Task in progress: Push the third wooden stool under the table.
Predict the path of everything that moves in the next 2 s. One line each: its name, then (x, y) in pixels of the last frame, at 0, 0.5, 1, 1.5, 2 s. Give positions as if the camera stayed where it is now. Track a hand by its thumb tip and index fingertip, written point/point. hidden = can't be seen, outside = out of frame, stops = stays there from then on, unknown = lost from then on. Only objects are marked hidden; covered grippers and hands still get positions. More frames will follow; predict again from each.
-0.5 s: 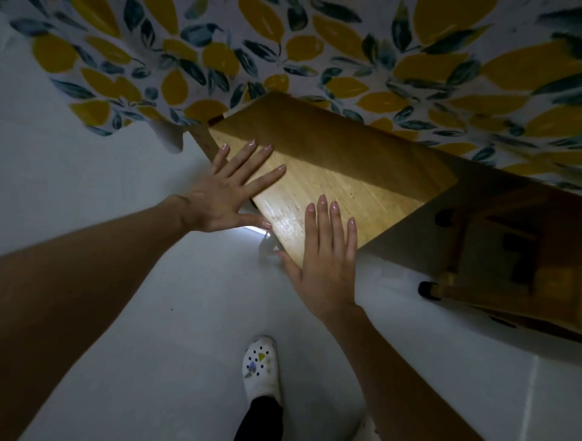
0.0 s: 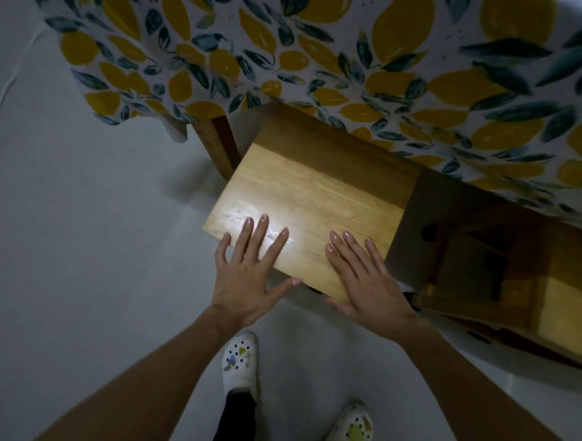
wooden stool: (314, 199) (306, 188) (266, 151) (258, 144) (256, 140)
left hand: (298, 277)/(284, 229) (294, 259)/(284, 203) (257, 201)/(251, 151) (249, 180)/(245, 132) (243, 175)/(230, 143)
right hand: (324, 294)/(332, 244) (299, 273)/(333, 222) (263, 218)/(299, 173) (258, 201)/(292, 156) (263, 192)/(293, 149)

